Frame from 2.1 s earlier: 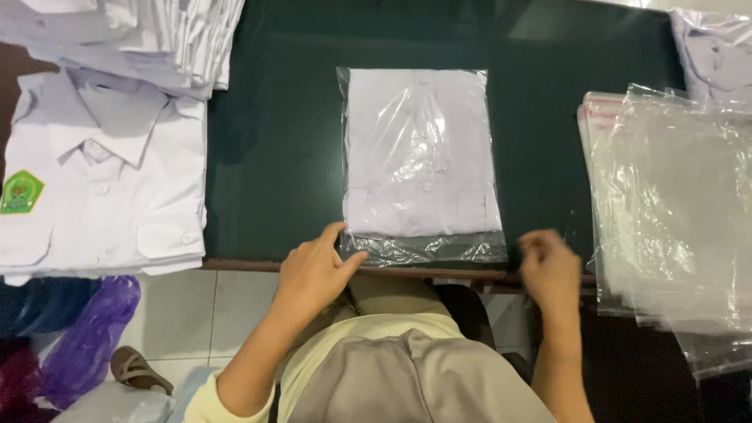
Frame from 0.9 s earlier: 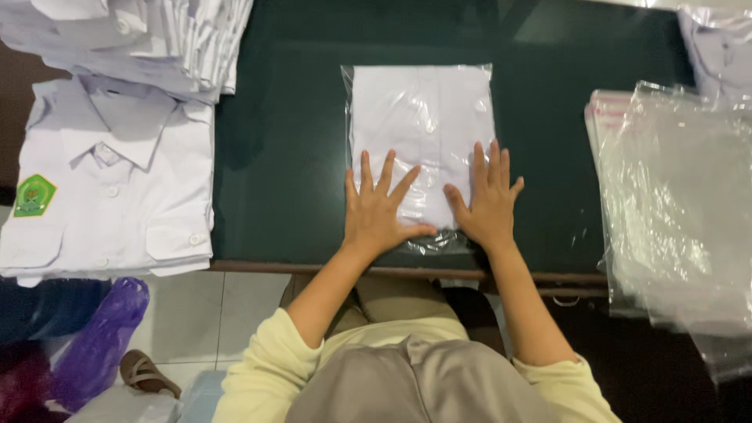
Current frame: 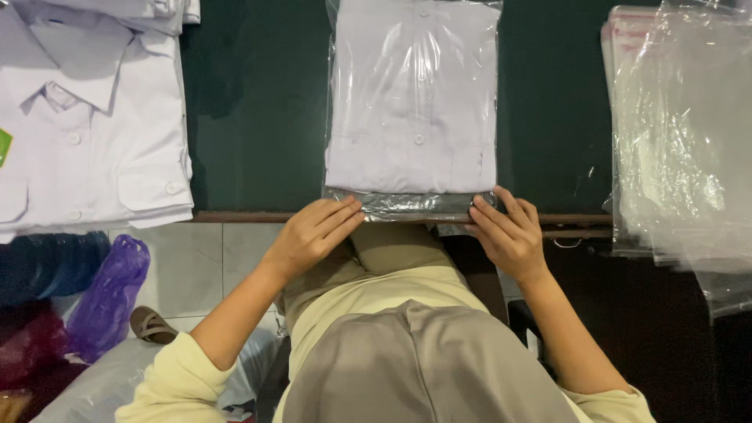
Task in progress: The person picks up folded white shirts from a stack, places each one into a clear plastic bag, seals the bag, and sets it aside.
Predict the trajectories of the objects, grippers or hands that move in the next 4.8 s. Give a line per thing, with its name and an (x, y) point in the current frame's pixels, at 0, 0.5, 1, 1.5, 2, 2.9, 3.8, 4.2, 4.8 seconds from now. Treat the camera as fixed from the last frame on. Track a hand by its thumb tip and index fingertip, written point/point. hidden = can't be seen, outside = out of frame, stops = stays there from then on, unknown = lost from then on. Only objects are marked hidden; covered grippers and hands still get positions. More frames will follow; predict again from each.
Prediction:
white shirt packed in clear plastic: (412, 103) (412, 109) (413, 105) (412, 99) (412, 101) (417, 97) (413, 114) (414, 156) (474, 166)
left hand: (354, 232)/(365, 222) (344, 229)/(351, 222) (341, 188)/(343, 190) (344, 179)/(341, 178) (335, 173)/(314, 166) (439, 177)/(450, 143) (389, 247)/(392, 174) (351, 237)/(376, 223) (282, 111)/(305, 145)
right hand: (468, 229)/(471, 217) (481, 219)/(478, 222) (485, 192)/(483, 196) (484, 190)/(492, 183) (483, 192)/(495, 180) (408, 221)/(420, 164) (442, 243)/(454, 179) (472, 245)/(448, 226) (607, 165)/(568, 172)

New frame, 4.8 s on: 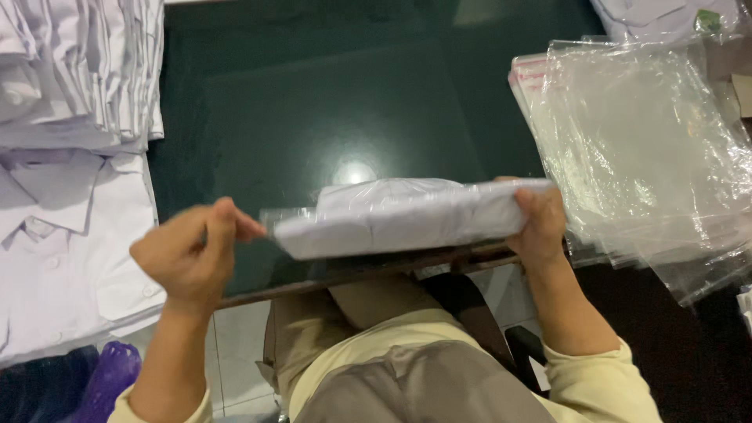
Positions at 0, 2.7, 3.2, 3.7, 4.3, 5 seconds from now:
white shirt packed in clear plastic: (411, 219) hidden outside hidden hidden hidden
folded white shirt with green badge: (56, 253) (56, 253) (56, 253) (56, 253) (56, 253) (28, 274)
left hand: (229, 212)/(258, 232) (441, 221)/(418, 184) (442, 216)/(420, 182) (458, 217)/(443, 182) (247, 268)/(222, 239) (139, 319)/(121, 276)

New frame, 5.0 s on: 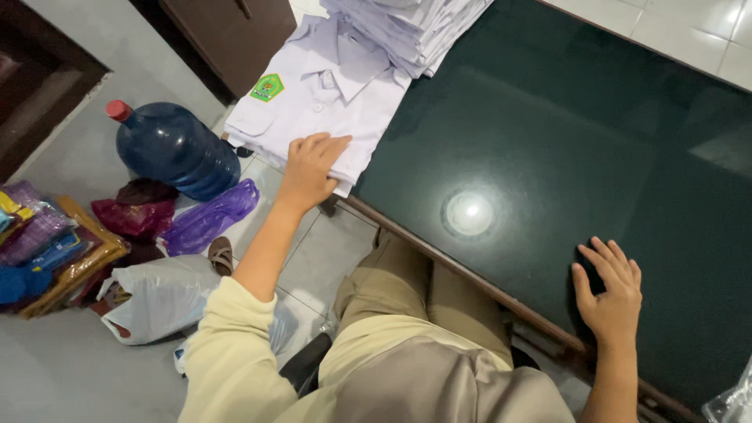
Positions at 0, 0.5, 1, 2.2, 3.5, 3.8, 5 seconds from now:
folded white shirt with green badge: (320, 103) (329, 120) (386, 180) (552, 226) (524, 241) (527, 242) (553, 231)
left hand: (329, 181)/(349, 146) (356, 184)/(376, 163) (428, 269)/(450, 249) (455, 181)/(450, 189) (543, 161)/(513, 160) (540, 161)/(516, 157) (552, 142)/(547, 122)
right hand: (578, 274)/(581, 256) (589, 256)/(583, 244) (443, 186)/(434, 186) (642, 290)/(680, 292) (664, 202)/(665, 223) (655, 201)/(673, 217) (656, 203)/(664, 209)

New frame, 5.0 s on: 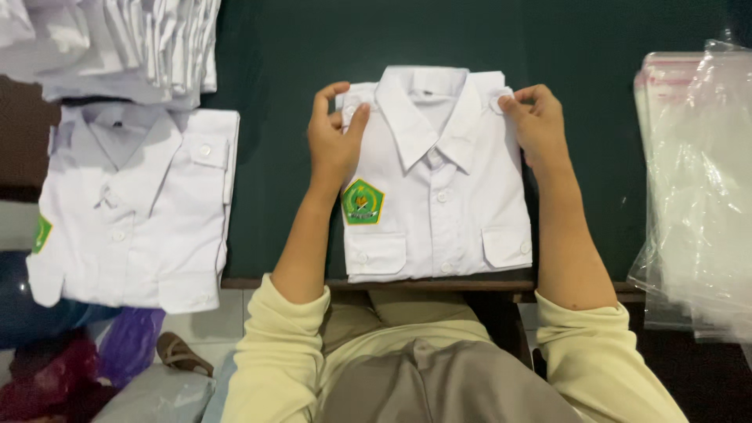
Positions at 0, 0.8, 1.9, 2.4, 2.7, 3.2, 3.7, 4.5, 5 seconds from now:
clear plastic bag: hidden hidden outside outside outside (599, 203) (461, 240) (451, 241) (393, 261)
left hand: (367, 119)/(349, 99) (357, 120)/(353, 87) (421, 152)/(412, 109) (418, 156)/(413, 113) (417, 157)/(412, 113) (504, 356)/(453, 210) (382, 284)/(378, 243) (391, 297)/(364, 259) (422, 356)/(347, 294)
right hand: (506, 108)/(516, 109) (370, 307)/(346, 267) (693, 243)/(722, 239) outside outside (539, 229)/(529, 237) (408, 331)/(430, 258) (455, 278)/(452, 281) (460, 343)/(442, 325)

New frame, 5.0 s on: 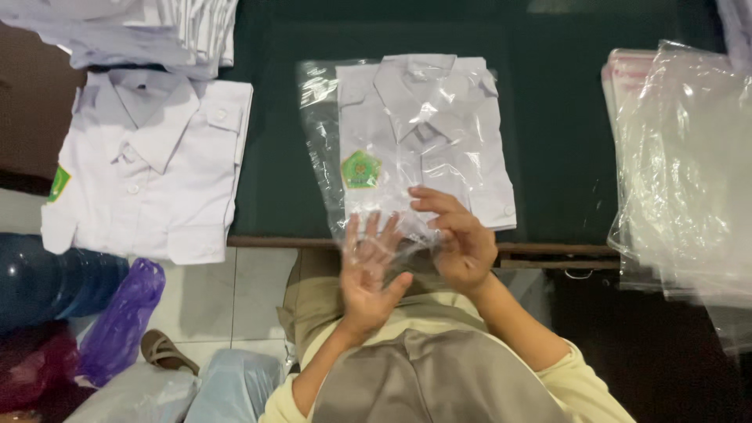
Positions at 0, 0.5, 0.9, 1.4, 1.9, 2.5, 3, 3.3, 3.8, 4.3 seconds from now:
folded white shirt with green badge: (423, 146) (423, 146) (418, 151) (491, 177) (523, 184) (512, 193) (511, 198) (517, 196) (504, 201) (510, 198)
clear plastic bag: (394, 165) (323, 146) (152, 145) (281, 86) (289, 98) (308, 117) stops
left hand: (415, 280)/(348, 223) (319, 256)/(311, 210) (161, 244)/(108, 206) (343, 174)/(365, 124) (382, 170)/(367, 127) (472, 173)/(423, 157) (495, 168)/(441, 167) (490, 178)/(458, 151) (493, 183)/(474, 161) (461, 195)/(450, 163)
right hand: (450, 237)/(434, 232) (422, 216)/(405, 198) (465, 167)/(511, 150) (552, 175)/(565, 172) (544, 147)/(586, 134) (545, 164)/(587, 160) (534, 181)/(577, 177) (532, 186)/(581, 173) (466, 215)/(531, 159) (507, 207)/(534, 160)

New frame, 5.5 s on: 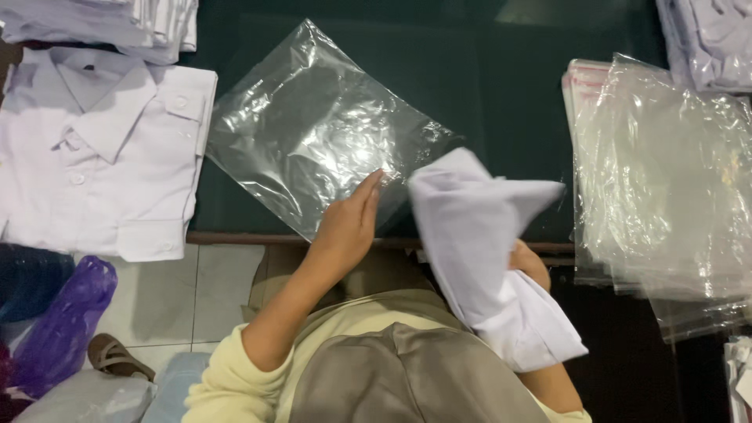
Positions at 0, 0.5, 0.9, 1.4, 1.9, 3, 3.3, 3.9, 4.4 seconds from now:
folded white shirt with green badge: (488, 258) (456, 256) (446, 245) (462, 232) (491, 219) (564, 196) (583, 204) (498, 169) (456, 168)
clear plastic bag: (329, 135) (340, 134) (392, 151) (478, 179) (502, 183) (573, 171) (588, 176) (490, 164) (465, 165)
left hand: (375, 205)/(384, 179) (401, 211)/(411, 177) (453, 251)/(474, 235) (506, 378)/(541, 350) (492, 298)/(459, 214) (462, 283)/(461, 235) (445, 254)/(452, 238) (401, 225)/(412, 206) (423, 205)/(419, 200)
right hand: (481, 280)/(463, 265) (453, 257)/(447, 227) (463, 245)/(452, 244) (471, 231)/(472, 216) (479, 230)/(485, 211) (524, 238)/(531, 222) (546, 218)/(555, 198) (490, 177)/(510, 143) (461, 156)/(482, 120)

